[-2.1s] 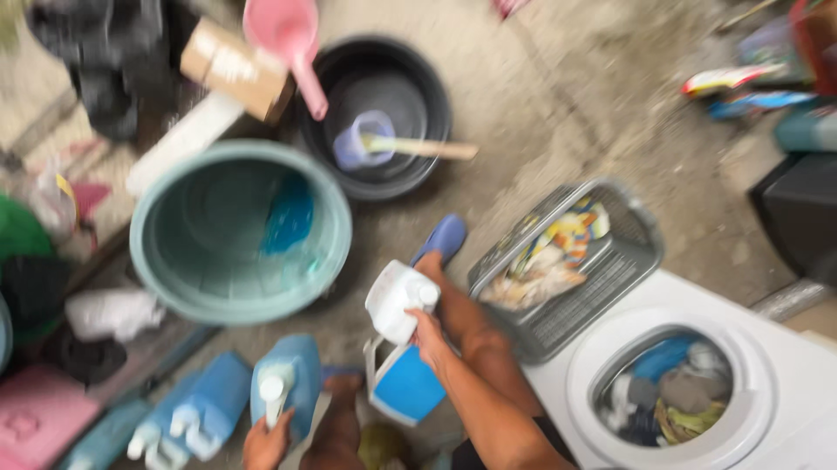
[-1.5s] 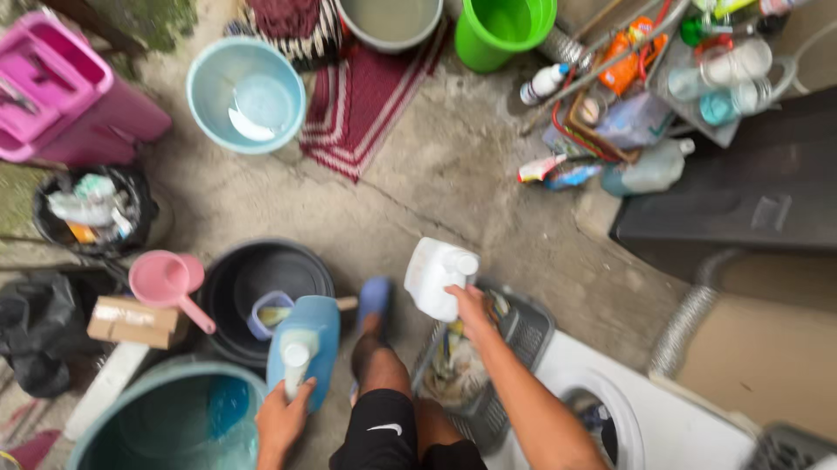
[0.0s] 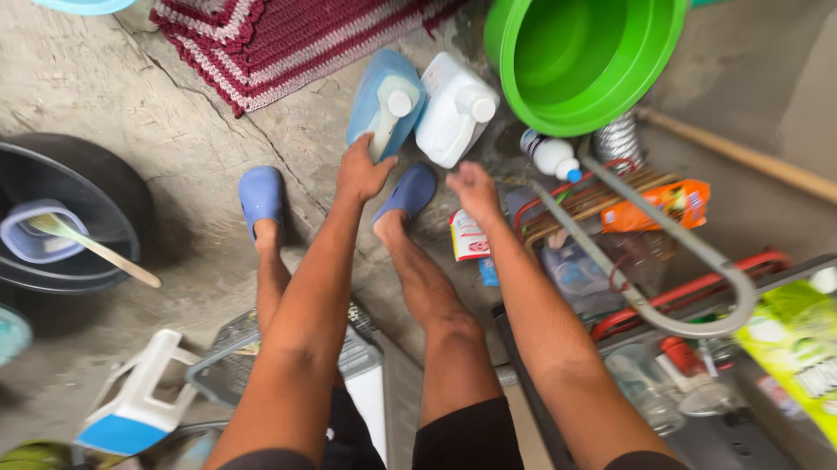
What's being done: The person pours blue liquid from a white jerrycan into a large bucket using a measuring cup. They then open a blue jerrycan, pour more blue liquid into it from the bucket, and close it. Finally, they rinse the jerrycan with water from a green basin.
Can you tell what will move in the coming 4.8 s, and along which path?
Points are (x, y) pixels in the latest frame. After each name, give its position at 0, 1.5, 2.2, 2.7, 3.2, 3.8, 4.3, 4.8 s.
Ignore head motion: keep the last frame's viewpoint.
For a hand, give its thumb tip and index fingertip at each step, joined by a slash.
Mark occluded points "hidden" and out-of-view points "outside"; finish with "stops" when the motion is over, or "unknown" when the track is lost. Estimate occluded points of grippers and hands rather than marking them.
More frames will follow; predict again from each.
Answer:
blue jerrycan: outside outside outside outside (50, 416) (215, 371) (315, 321) (360, 227)
blue jerrycan: hidden hidden hidden outside outside outside (48, 322) (259, 193)
small white screw cap: outside outside outside outside outside (172, 424) (321, 366) (375, 259)
left hand: (406, 146)/(375, 113) outside unknown
right hand: (433, 165)/(448, 153) outside outside outside outside (165, 434)/(178, 431) (292, 359)/(298, 349) (347, 248)/(349, 239)

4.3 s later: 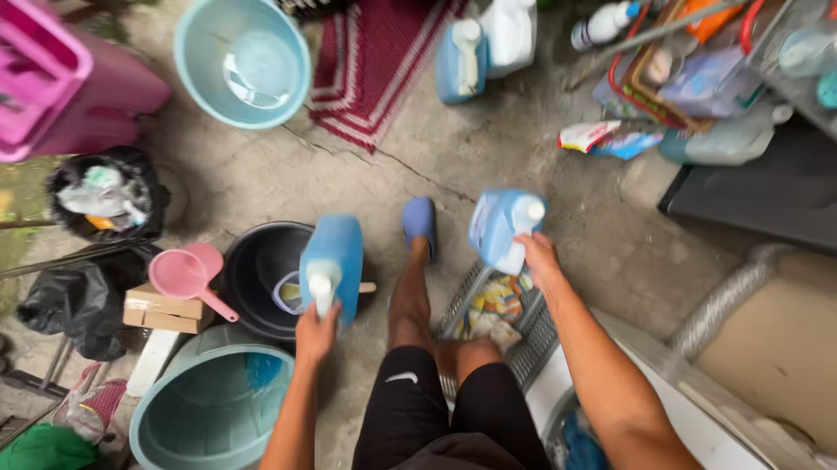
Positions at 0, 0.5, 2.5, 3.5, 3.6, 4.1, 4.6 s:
blue jerrycan: (505, 228) (496, 147) (420, 204) (338, 403) (331, 412) (339, 400) (326, 407)
blue jerrycan: (331, 269) (442, 95) hidden hidden hidden outside outside
blue and white step stool: hidden hidden (388, 433) (371, 455) stops
small white screw cap: (534, 210) (523, 127) hidden (339, 408) (339, 408) (334, 419) (320, 424)
left hand: (342, 297)/(337, 299) (421, 159)/(410, 163) (398, 438)/(380, 423) (345, 458)/(334, 443) (342, 453)/(332, 440) (345, 428)/(334, 418) (330, 425)/(322, 424)
right hand: (506, 226)/(506, 224) (495, 141)/(493, 141) (389, 212)/(392, 206) (345, 413)/(341, 411) (341, 419)/(335, 420) (334, 422)/(348, 409) (312, 424)/(326, 409)

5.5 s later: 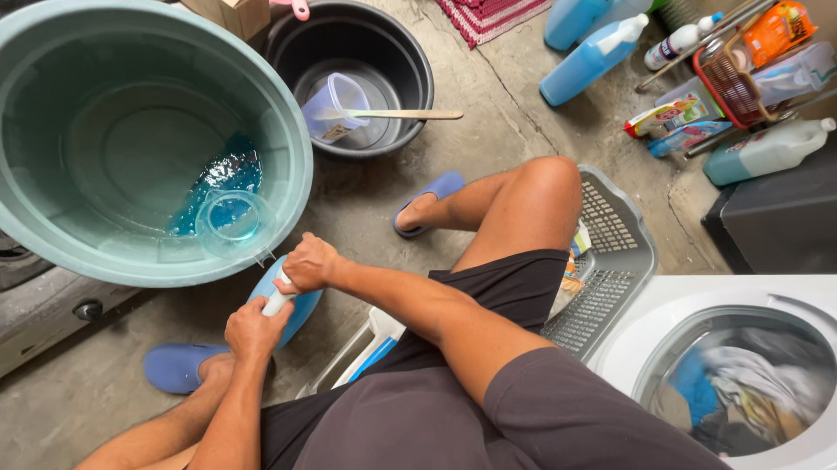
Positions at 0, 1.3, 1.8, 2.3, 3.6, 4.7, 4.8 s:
blue jerrycan: (285, 298) (283, 301) (283, 301) (284, 305) (153, 333) (99, 257) (91, 262)
clear measuring cup: (234, 223) (234, 223) (234, 223) (234, 223) (224, 111) (161, 57) (157, 54)
small white screw cap: hidden hidden (302, 274) (340, 238) stops
left hand: (291, 304)/(272, 308) (298, 304)/(280, 310) (301, 311)/(284, 319) (300, 320)/(283, 329) (178, 339)/(167, 336) (118, 252)/(115, 269) (115, 267)/(108, 275)
right hand: (272, 288)/(305, 279) (296, 295)/(299, 275) (311, 278)/(295, 270) (335, 241)/(336, 222) (266, 99)/(284, 121) unknown

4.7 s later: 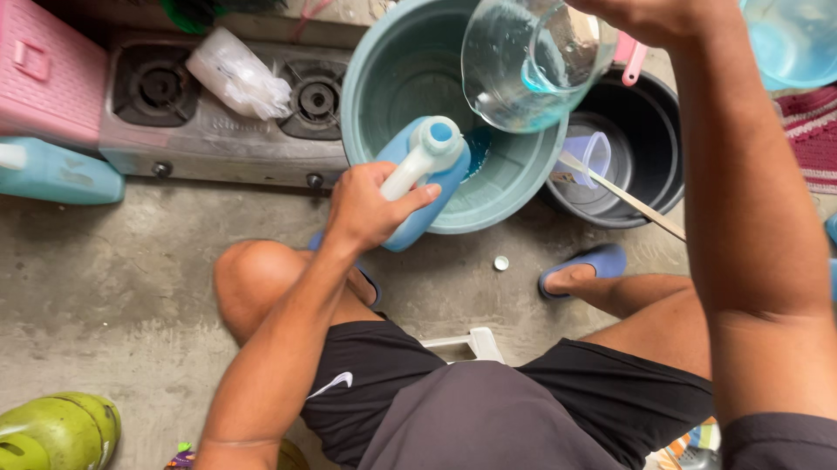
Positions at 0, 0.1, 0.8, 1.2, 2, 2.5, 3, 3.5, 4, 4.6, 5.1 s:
blue jerrycan: (416, 183) (413, 184) (384, 221) (396, 206) (426, 176) (432, 181) stops
clear measuring cup: (526, 65) (526, 61) (466, 138) (440, 152) (557, 53) (551, 64) (526, 63) (520, 65) stops
left hand: (435, 191)/(411, 194) (429, 200)/(407, 196) (404, 281)/(386, 263) (413, 263)/(399, 240) (436, 180)/(420, 188) (448, 181)/(425, 186) (450, 181)/(430, 185) stops

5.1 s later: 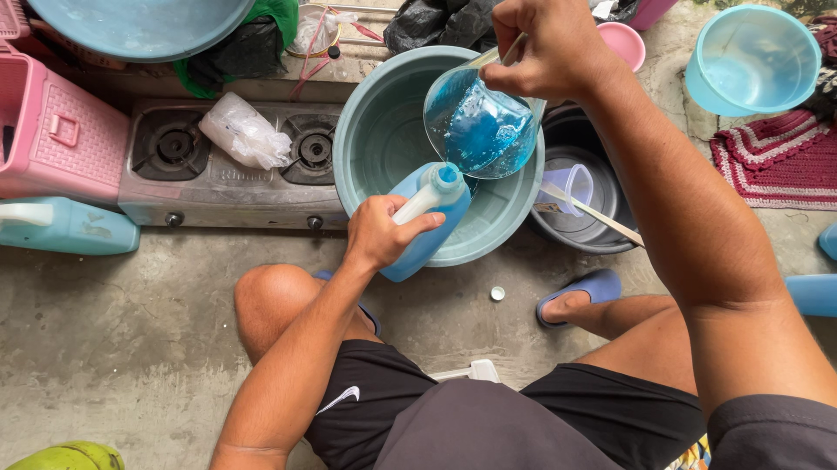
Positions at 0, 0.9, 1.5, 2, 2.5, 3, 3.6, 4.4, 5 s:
blue jerrycan: (422, 219) (420, 222) (417, 226) (406, 224) (411, 213) (419, 215) stops
clear measuring cup: (483, 117) (488, 114) (486, 136) (489, 156) (520, 110) (500, 110) (484, 118) (483, 115) (502, 105)
left hand: (439, 221)/(422, 222) (437, 223)/(418, 225) (430, 242)/(411, 239) (404, 225)/(397, 251) (408, 202)/(395, 240) (416, 196)/(399, 239) stops
right hand: (491, 73)/(524, 65) (506, 63)/(539, 55) (518, 124)/(523, 133) (518, 154)/(526, 165) (565, 58)/(580, 58) (533, 53)/(548, 51) (492, 67)/(525, 61) (491, 68)/(523, 63) (531, 54)/(559, 53)

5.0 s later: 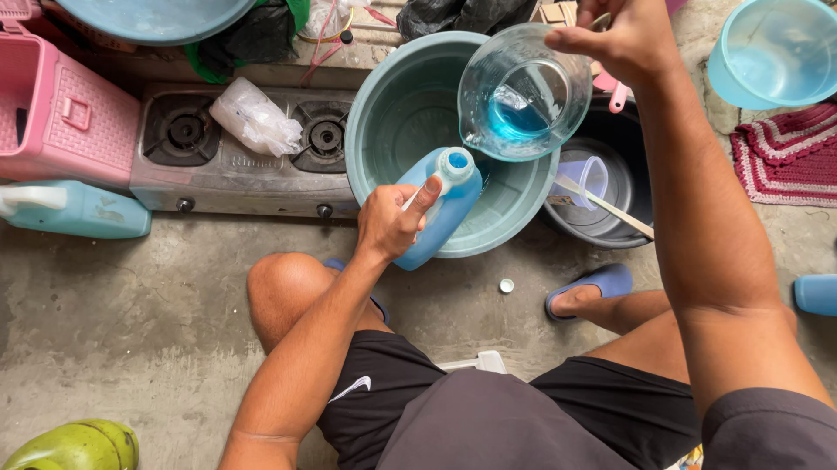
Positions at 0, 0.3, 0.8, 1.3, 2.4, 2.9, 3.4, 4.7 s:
blue jerrycan: (435, 206) (438, 203) (429, 221) (413, 257) (443, 301) (476, 317) (494, 308) (489, 305)
clear measuring cup: (524, 94) (529, 89) (496, 200) (474, 226) stops
small white screw cap: (506, 285) (506, 285) (506, 285) hidden (516, 278) (526, 290) (539, 305) (519, 313)
left hand: (434, 183)/(412, 230) (430, 191)/(413, 233) (414, 224)/(412, 251) (384, 289)/(401, 287) (455, 362)/(436, 343) (477, 340)/(461, 327) (495, 322)/(487, 311) (499, 286)/(487, 300)
right hand: (556, 41)/(586, 40) (575, 72)/(578, 80) (513, 215)/(517, 224) (484, 247)/(490, 255) (502, 296)/(514, 286) (513, 326)/(507, 307) (513, 312)/(523, 295) (505, 299)/(531, 291)

